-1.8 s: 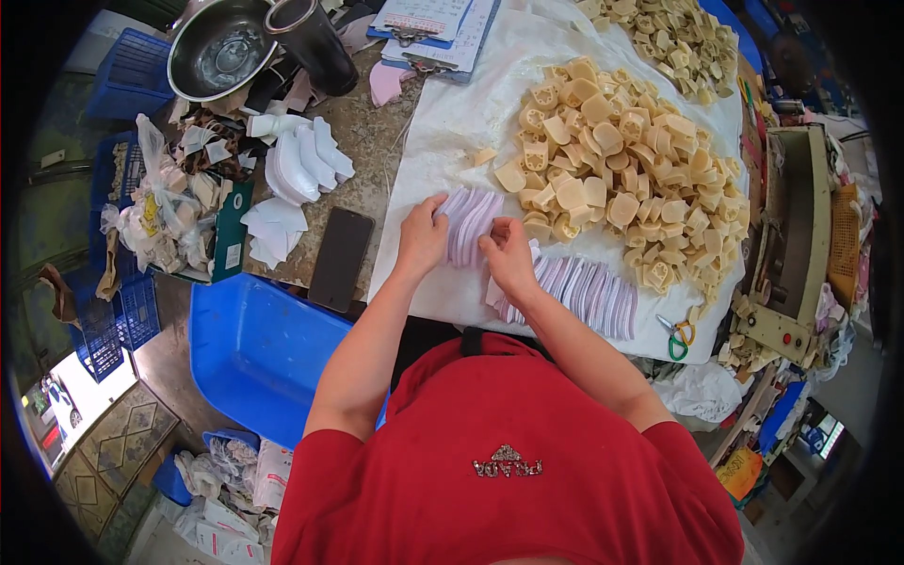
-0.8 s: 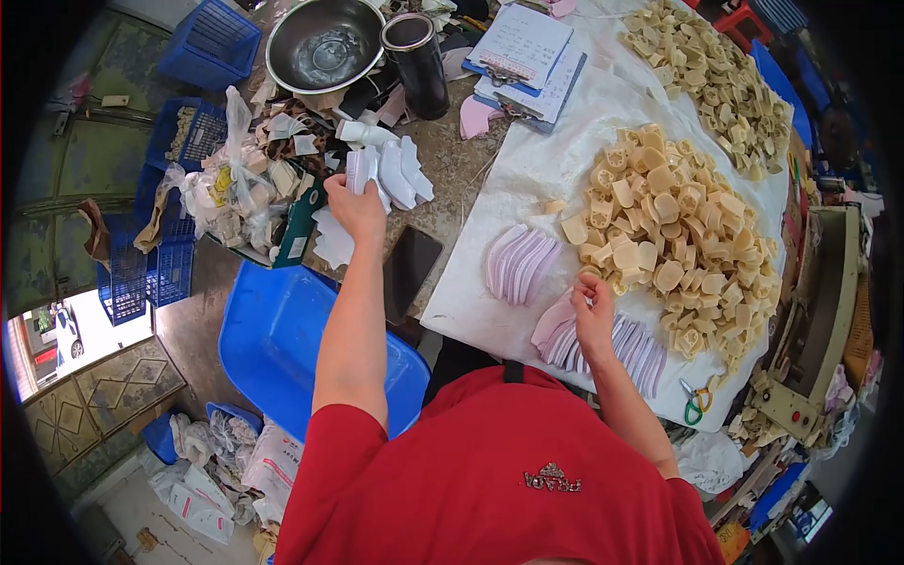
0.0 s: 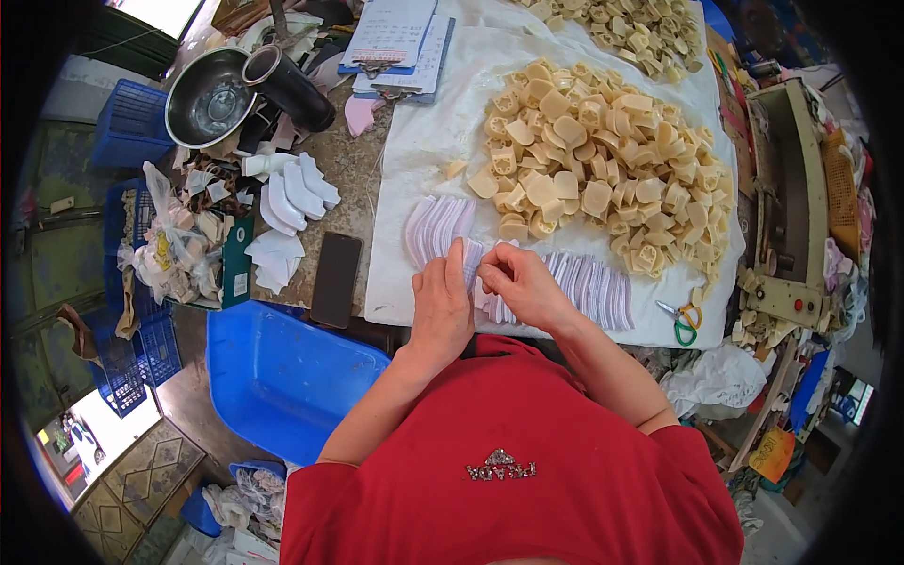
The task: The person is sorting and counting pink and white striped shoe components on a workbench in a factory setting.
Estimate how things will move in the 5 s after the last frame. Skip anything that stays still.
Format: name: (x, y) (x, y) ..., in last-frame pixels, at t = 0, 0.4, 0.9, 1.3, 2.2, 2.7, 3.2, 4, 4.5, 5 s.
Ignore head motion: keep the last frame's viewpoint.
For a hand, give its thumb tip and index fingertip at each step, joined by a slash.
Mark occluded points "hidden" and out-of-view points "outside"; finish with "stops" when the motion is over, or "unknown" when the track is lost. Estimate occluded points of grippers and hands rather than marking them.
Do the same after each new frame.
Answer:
stack of curved white and pink shoe pieces: (470, 264) (471, 272) (470, 286) (473, 287) (453, 246) (399, 213) (460, 236) (461, 249) (461, 247) (382, 264)
left hand: (457, 292)/(457, 242) (482, 285)/(479, 257) (458, 262)/(472, 254) (455, 263)/(459, 256) (436, 237)/(441, 221) (368, 194)/(384, 178) (471, 253)/(470, 220) (458, 258)/(461, 231) (460, 259)/(460, 227) (389, 267)/(382, 238)
right hand: (481, 269)/(483, 276) (487, 278)/(485, 285) (481, 289)/(484, 287) (491, 284)/(492, 285) (473, 270)/(473, 267) (590, 385)/(598, 381) (473, 277)/(484, 242) (481, 267)/(475, 245) (480, 265)/(474, 244) (481, 227)/(486, 219)

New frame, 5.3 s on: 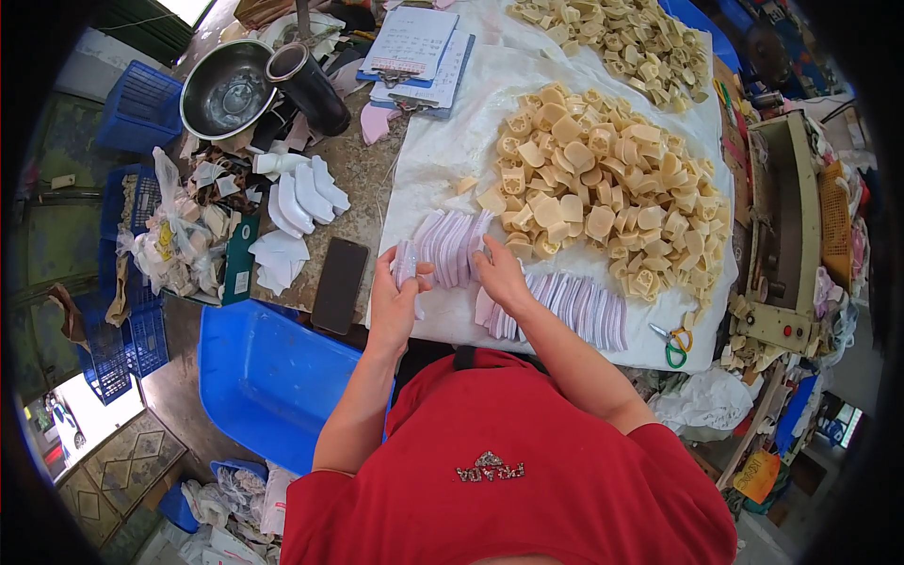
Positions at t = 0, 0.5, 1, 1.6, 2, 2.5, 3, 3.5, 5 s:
stack of curved white and pink shoe pieces: (405, 266) (461, 266) (466, 272) (481, 286) (464, 284) (484, 266) (487, 239) (485, 231) (485, 231)
stack of curved white and pink shoe pieces: (329, 185) (329, 185) (329, 185) (329, 185) (329, 185) (329, 185) (329, 185) (319, 181) (486, 263)
left hand: (417, 279)/(407, 250) (432, 259)/(407, 229) (469, 278)/(469, 248) (483, 290)/(497, 270) (450, 261)/(476, 257) (478, 252)/(481, 245) (474, 230)/(468, 203) (322, 196)/(296, 193) (476, 291)/(472, 239)
right hand: (474, 252)/(486, 235) (493, 279)/(487, 273) (491, 280)/(493, 277) (488, 286)/(489, 290) (490, 309)/(489, 307) (571, 376)/(566, 357) (535, 307)/(531, 290) (529, 304)/(526, 292) (492, 274)/(494, 280)

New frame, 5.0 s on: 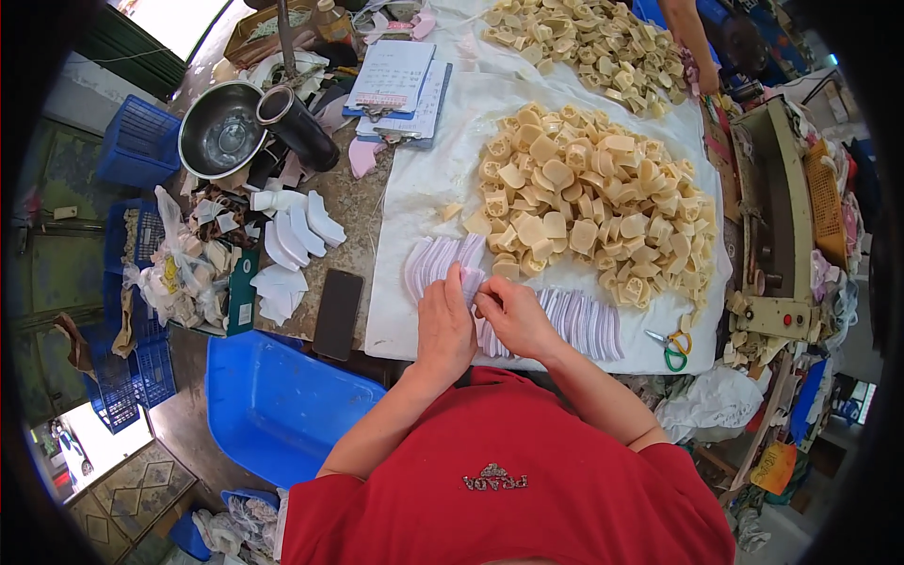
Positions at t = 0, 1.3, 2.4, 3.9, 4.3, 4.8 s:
stack of curved white and pink shoe pieces: (470, 285) (491, 293) (489, 290) (457, 286) (467, 298) (421, 300)
left hand: (466, 313)/(457, 264) (478, 321)/(473, 270) (487, 305)/(480, 271) (474, 292)/(467, 282) (461, 296)/(467, 278) (424, 309)/(416, 285)
right hand: (479, 296)/(482, 302) (495, 305)/(498, 311) (492, 300)/(498, 300) (481, 314)/(483, 283) (490, 298)/(492, 281) (470, 274)/(484, 260)

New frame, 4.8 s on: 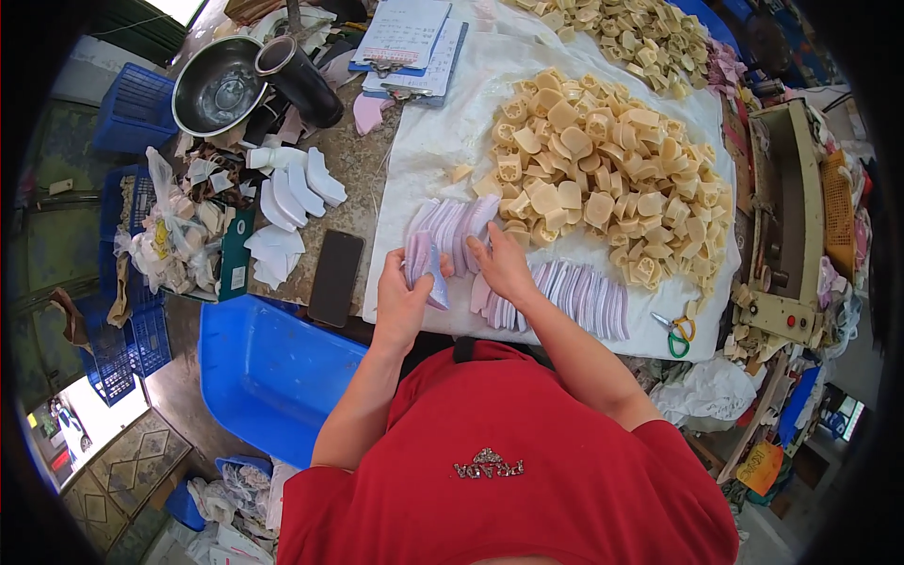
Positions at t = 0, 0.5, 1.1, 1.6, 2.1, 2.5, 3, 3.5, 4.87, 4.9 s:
stack of curved white and pink shoe pieces: (425, 266) (469, 286) (461, 262) (469, 270) (476, 268) (441, 272) (453, 273) (454, 270) (477, 258) (478, 258)
curved pink glittery shoe piece: hidden hidden (467, 262) (479, 271) (483, 281) (504, 260) (482, 236) (475, 248) (498, 233) (498, 233)
left hand: (427, 275)/(419, 250) (460, 285)/(470, 266) (452, 258)/(473, 243) (482, 280)/(479, 258) (474, 275)/(486, 266) (424, 252)/(445, 241) (432, 254)/(467, 238) (453, 262)/(464, 240) (479, 271)/(488, 258) (481, 272)/(490, 259)
right hand: (476, 240)/(491, 227) (474, 275)/(463, 272) (485, 281)/(490, 259) (481, 269)/(489, 238) (489, 270)/(493, 239) (536, 251)/(543, 243) (503, 265)/(514, 252) (500, 274)/(505, 260) (504, 266)/(508, 262) (504, 267)/(508, 264)

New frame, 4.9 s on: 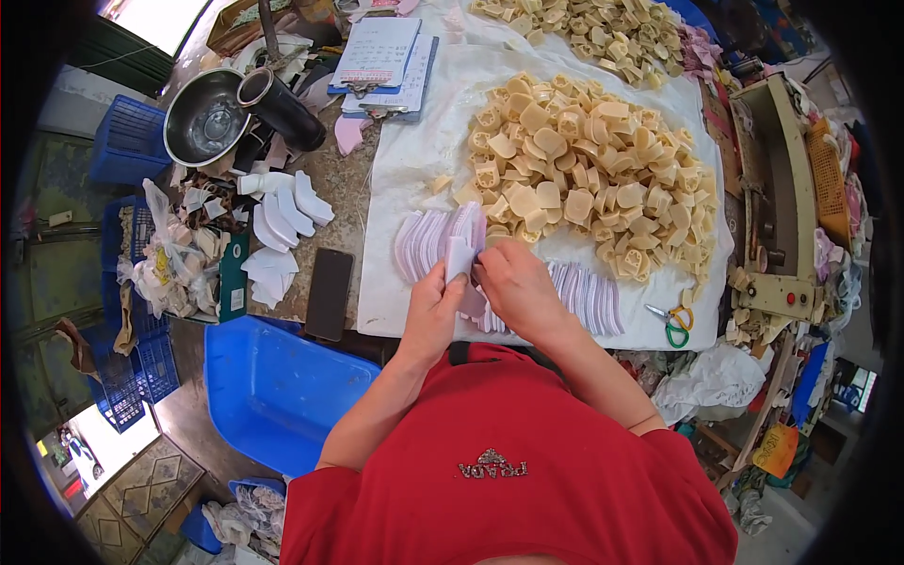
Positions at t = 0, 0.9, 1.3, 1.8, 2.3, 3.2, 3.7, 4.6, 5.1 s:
stack of curved white and pink shoe pieces: (459, 263) (437, 263) (447, 261) (473, 278) (467, 264) (460, 265) (458, 242) (477, 259) (459, 277)
curved pink glittery shoe piece: (476, 237) (539, 237) (526, 233) (509, 291) (523, 246) (485, 257) hidden hidden hidden
left hand: (462, 276)/(471, 263) (443, 259)/(442, 244) (454, 266)/(452, 245) (489, 289)/(489, 264) (480, 271)/(484, 252) (430, 235)/(475, 224) (465, 263)/(459, 237) (480, 269)/(489, 255) (441, 255)/(466, 255)
right hand: (485, 270)/(488, 266) (551, 242)/(546, 239) (536, 243)/(535, 243) (506, 265)/(497, 246) (520, 235)/(526, 219) (485, 260)/(503, 223) (482, 255)/(487, 247) (486, 271)/(487, 275) (470, 291)/(469, 287)

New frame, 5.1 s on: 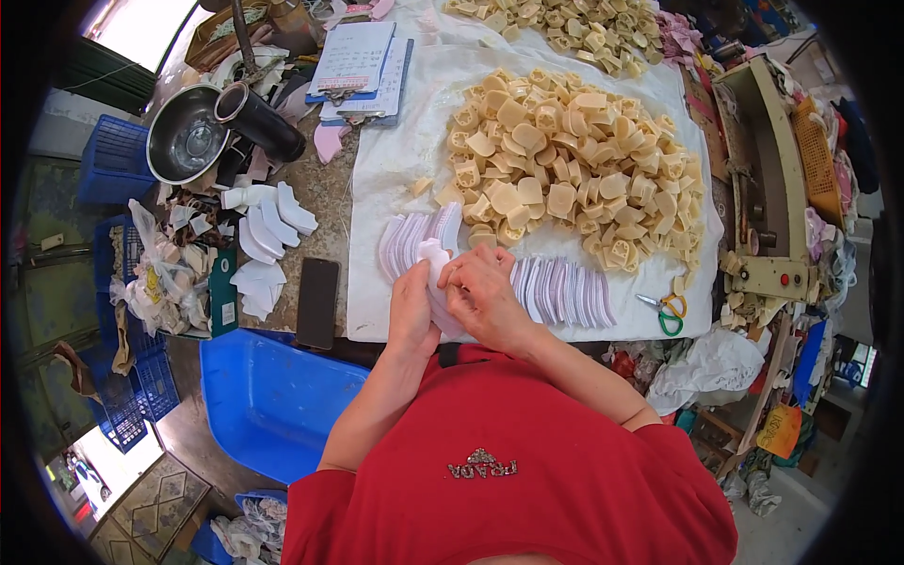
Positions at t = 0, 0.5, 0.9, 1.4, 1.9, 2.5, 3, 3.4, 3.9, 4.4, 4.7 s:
stack of curved white and pink shoe pieces: (439, 280) (410, 265) (457, 219) (457, 229) stops
stack of curved white and pink shoe pieces: (295, 210) (295, 210) (295, 210) (295, 210) (306, 209) (402, 242) (451, 268) (459, 276) (454, 303) (441, 297) (454, 297)
left hand: (423, 258)/(449, 256) (400, 245)/(410, 241) (465, 237)/(449, 213) (320, 219)/(300, 208) (301, 209)/(279, 214) (415, 256)/(406, 232) (448, 292)/(440, 246) (470, 299)/(460, 260) (440, 281)/(453, 285) (409, 260)/(432, 261) (434, 266)/(452, 267)
right hand: (454, 292)/(452, 289) (583, 391)/(579, 379) (479, 253)/(480, 240) (500, 252)/(496, 239) (518, 259)/(515, 247) (452, 254)/(450, 246) (460, 276)/(465, 282) (470, 279)/(473, 286) (454, 293)/(458, 290) (440, 290)/(435, 276) (454, 292)/(459, 291)

